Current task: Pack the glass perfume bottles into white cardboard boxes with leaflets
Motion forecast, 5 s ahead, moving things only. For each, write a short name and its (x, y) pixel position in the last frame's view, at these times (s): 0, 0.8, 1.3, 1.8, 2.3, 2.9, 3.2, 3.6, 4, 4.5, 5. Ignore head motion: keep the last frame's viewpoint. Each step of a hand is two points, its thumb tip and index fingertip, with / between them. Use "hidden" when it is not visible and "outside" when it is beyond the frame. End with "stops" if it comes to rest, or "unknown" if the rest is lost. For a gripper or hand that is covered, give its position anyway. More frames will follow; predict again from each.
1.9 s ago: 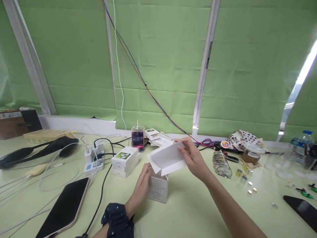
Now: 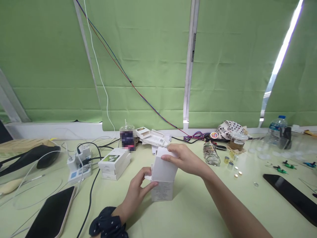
white cardboard perfume box: (162, 188) (163, 187) (163, 187) (163, 185) (159, 181) stops
white folded paper insert: (164, 167) (164, 169) (162, 173) (161, 170) hidden hidden hidden hidden hidden hidden hidden
small silver collar ring: (256, 184) (256, 184) (256, 184) (256, 184) (256, 183) (256, 182) (257, 181) (232, 157) (213, 147) (211, 145) hidden
left hand: (156, 180)/(152, 176) (157, 182)/(156, 179) (155, 181)/(151, 164) (155, 179)/(158, 175) (150, 179)/(152, 174) stops
right hand: (162, 155)/(174, 161) (163, 169)/(169, 167) (164, 170)/(163, 170) (190, 150)/(187, 152) (244, 168)/(243, 170) (241, 169)/(238, 170) (255, 174)/(255, 177) (228, 155)/(228, 155) (209, 147)/(211, 149) (210, 146)/(211, 149) (211, 147)/(212, 147)

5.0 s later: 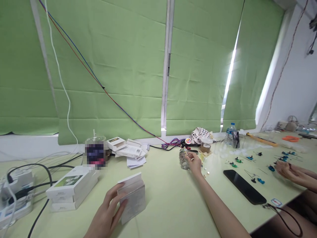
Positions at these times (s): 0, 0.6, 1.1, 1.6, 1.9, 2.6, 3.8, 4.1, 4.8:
white cardboard perfume box: (133, 200) (133, 200) (133, 200) (134, 200) (133, 200) (133, 200) (131, 191) (131, 194) (131, 194)
clear glass perfume bottle: (184, 161) (184, 161) (184, 161) (184, 161) (184, 161) (184, 161) (186, 160) (186, 160) (152, 218)
silver perfume cap: hidden hidden hidden hidden (201, 161) (186, 150) hidden hidden (153, 209)
left hand: (122, 201)/(128, 194) (121, 201)/(127, 194) (121, 200)/(127, 194) (122, 200)/(128, 193) (122, 200)/(127, 194) (122, 201)/(127, 194) (125, 198)/(123, 188) (124, 199)/(122, 194) (154, 227)/(152, 199)
right hand: (186, 154)/(187, 154) (186, 154)/(188, 157) (192, 155)/(194, 152) (199, 168)/(203, 167) (198, 159)/(202, 162) (186, 154)/(184, 151) (191, 165)/(192, 159) (189, 165)/(190, 161) (160, 224)/(158, 211)

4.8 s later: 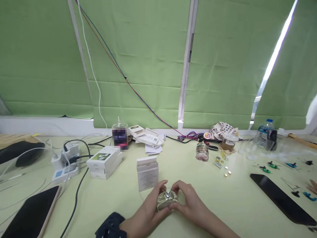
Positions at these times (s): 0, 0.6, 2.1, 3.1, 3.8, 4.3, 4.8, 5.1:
clear glass perfume bottle: (166, 200) (165, 200) (165, 202) (165, 202) (144, 157) (145, 171) (145, 170) hidden
silver perfume cap: (168, 193) hidden (166, 188) (166, 192) (158, 145) (149, 162) (148, 166) hidden
left hand: (168, 209)/(167, 183) (169, 208)/(170, 193) (170, 209)/(169, 196) (160, 204)/(161, 183) (141, 178)/(145, 176) (138, 179)/(143, 177) (138, 176)/(141, 170) (139, 174)/(135, 165)
right hand: (174, 207)/(173, 195) (169, 192)/(167, 193) (172, 188)/(165, 187) (169, 206)/(164, 192) (149, 158)/(152, 147) (149, 173)/(147, 163) (151, 169)/(146, 168) (152, 166)/(150, 161)

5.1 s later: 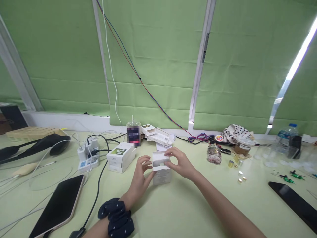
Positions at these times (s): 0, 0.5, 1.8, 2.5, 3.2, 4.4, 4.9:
white cardboard perfume box: (161, 172) (162, 171) (161, 170) (162, 169) (162, 172) (139, 158) (139, 158)
left hand: (154, 169)/(150, 160) (156, 162)/(158, 159) (156, 161)/(154, 160) (157, 162)/(158, 162) (157, 165)/(161, 164) (137, 169)/(144, 159) (136, 169)/(142, 158)
right hand: (166, 162)/(164, 158) (167, 160)/(167, 157) (165, 158)/(170, 155) (166, 160)/(168, 149) (166, 166)/(166, 162) (162, 152)/(160, 146) (166, 139)/(170, 137)

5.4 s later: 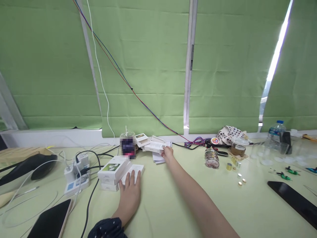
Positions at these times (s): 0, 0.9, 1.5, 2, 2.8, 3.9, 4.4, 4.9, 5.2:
white perfume box with flower picture: (155, 147) (170, 191) (173, 189) (172, 174) (178, 189) (173, 186) (174, 184) stops
left hand: (131, 186)/(139, 172) (161, 203)/(163, 185) (165, 204)/(163, 179) (169, 191)/(164, 180) (165, 186)/(168, 181) (169, 202)/(168, 182) (169, 203)/(168, 177) (170, 200)/(168, 177) (171, 199)/(169, 177)
right hand: (164, 144)/(164, 145) (179, 172)/(177, 170) (180, 210)/(174, 191) (177, 184)/(179, 182) (181, 190)/(177, 179) (179, 196)/(177, 193) stops

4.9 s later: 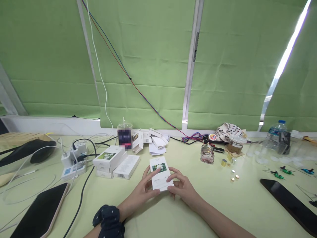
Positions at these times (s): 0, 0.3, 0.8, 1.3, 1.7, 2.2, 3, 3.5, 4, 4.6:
white perfume box with flower picture: (161, 175) (161, 175) (161, 174) (161, 173) (160, 179) (148, 175) (148, 181) (151, 177) (151, 171) (151, 175)
white folded paper insert: (158, 142) (158, 142) (158, 142) (158, 142) (158, 142) (158, 142) (160, 147) (176, 158) (178, 166) (177, 168)
left hand: (160, 191)/(160, 169) (160, 190)/(161, 169) (161, 191)/(160, 168) (159, 191)/(149, 161) (163, 194)/(157, 166) (151, 188)/(149, 167) (139, 196)/(151, 177) (154, 192)/(150, 162) (150, 176)/(143, 159) (149, 177)/(152, 170)
right hand: (168, 188)/(169, 183) (168, 188)/(168, 184) (168, 189)/(169, 184) (169, 183)/(171, 178) (168, 194)/(173, 188) (168, 170)/(165, 166) (167, 144)/(168, 144) (176, 170)/(177, 161) (179, 173)/(177, 160) (175, 170)/(175, 159)

